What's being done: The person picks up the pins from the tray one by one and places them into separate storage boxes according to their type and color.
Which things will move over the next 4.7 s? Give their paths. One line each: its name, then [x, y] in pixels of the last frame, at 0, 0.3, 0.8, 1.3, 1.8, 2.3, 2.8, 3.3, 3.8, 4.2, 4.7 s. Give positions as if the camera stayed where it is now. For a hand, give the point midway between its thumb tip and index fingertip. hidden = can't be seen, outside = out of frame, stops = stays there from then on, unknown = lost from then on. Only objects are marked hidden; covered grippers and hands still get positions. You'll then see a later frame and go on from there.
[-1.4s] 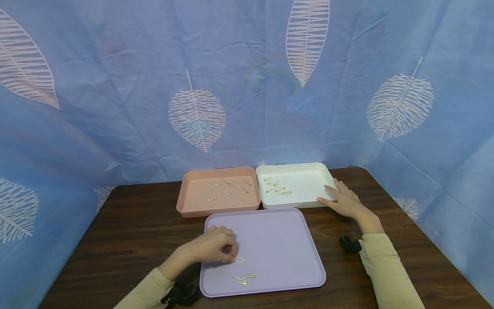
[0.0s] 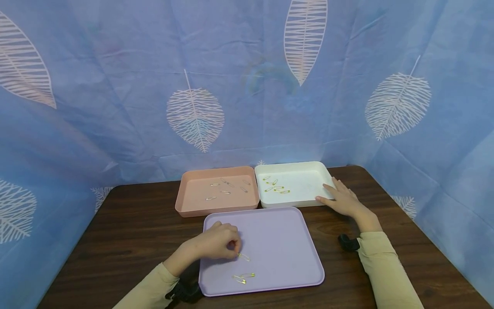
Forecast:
gold safety pin: [244, 257] [245, 258] [247, 258] [253, 242] [261, 220] hidden hidden hidden hidden hidden hidden
left hand: [241, 256] [245, 256] [246, 256] [252, 241] [262, 222] [272, 203] [279, 186] [281, 179] [285, 175] [289, 175] [290, 173]

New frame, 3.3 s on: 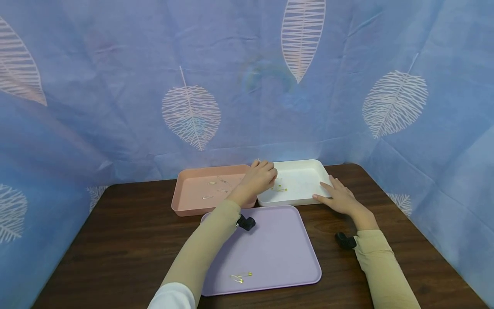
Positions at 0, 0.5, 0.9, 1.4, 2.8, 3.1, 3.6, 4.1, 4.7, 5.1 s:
left hand: [279, 177] [283, 174] [286, 173] [287, 172] [282, 183] [273, 191] [258, 202] [245, 222] [238, 252] [239, 276]

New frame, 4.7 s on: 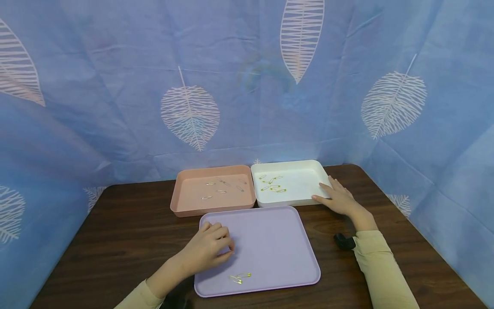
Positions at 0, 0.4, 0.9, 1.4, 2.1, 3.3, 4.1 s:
gold safety pin: [236, 280] [236, 280] [237, 280] [235, 280] [235, 271] [252, 240] [261, 220]
left hand: [237, 253] [238, 277] [239, 280] [235, 281] [233, 269] [250, 238] [263, 219]

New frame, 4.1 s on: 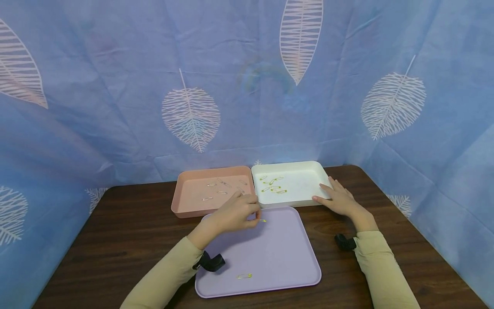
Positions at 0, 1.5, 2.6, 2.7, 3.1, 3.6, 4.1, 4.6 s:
gold safety pin: [262, 221] [281, 191] [283, 178] [283, 178] hidden hidden hidden hidden
left hand: [263, 219] [284, 192] [287, 179] [286, 178] [287, 178] [286, 180] [277, 185] [265, 194]

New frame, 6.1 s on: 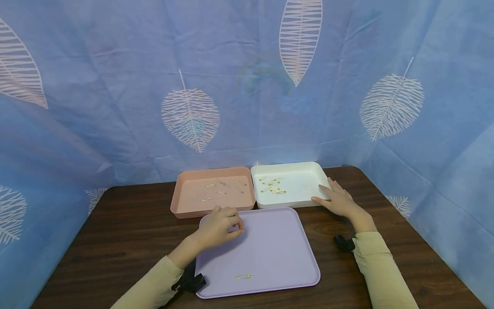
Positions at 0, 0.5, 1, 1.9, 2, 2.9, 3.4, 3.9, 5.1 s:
gold safety pin: [244, 276] [244, 276] [244, 276] [245, 278] [244, 278] [255, 253] [261, 231] [266, 217] [281, 190]
left hand: [247, 232] [249, 250] [248, 272] [244, 277] [244, 277] [253, 252] [260, 232] [266, 217] [284, 189]

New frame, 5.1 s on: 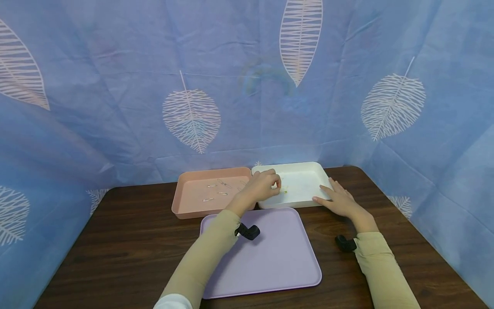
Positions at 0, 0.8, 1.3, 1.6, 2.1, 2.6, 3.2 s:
gold safety pin: [283, 191] [287, 185] [286, 181] [286, 182] hidden hidden hidden
left hand: [285, 189] [288, 183] [290, 180] stops

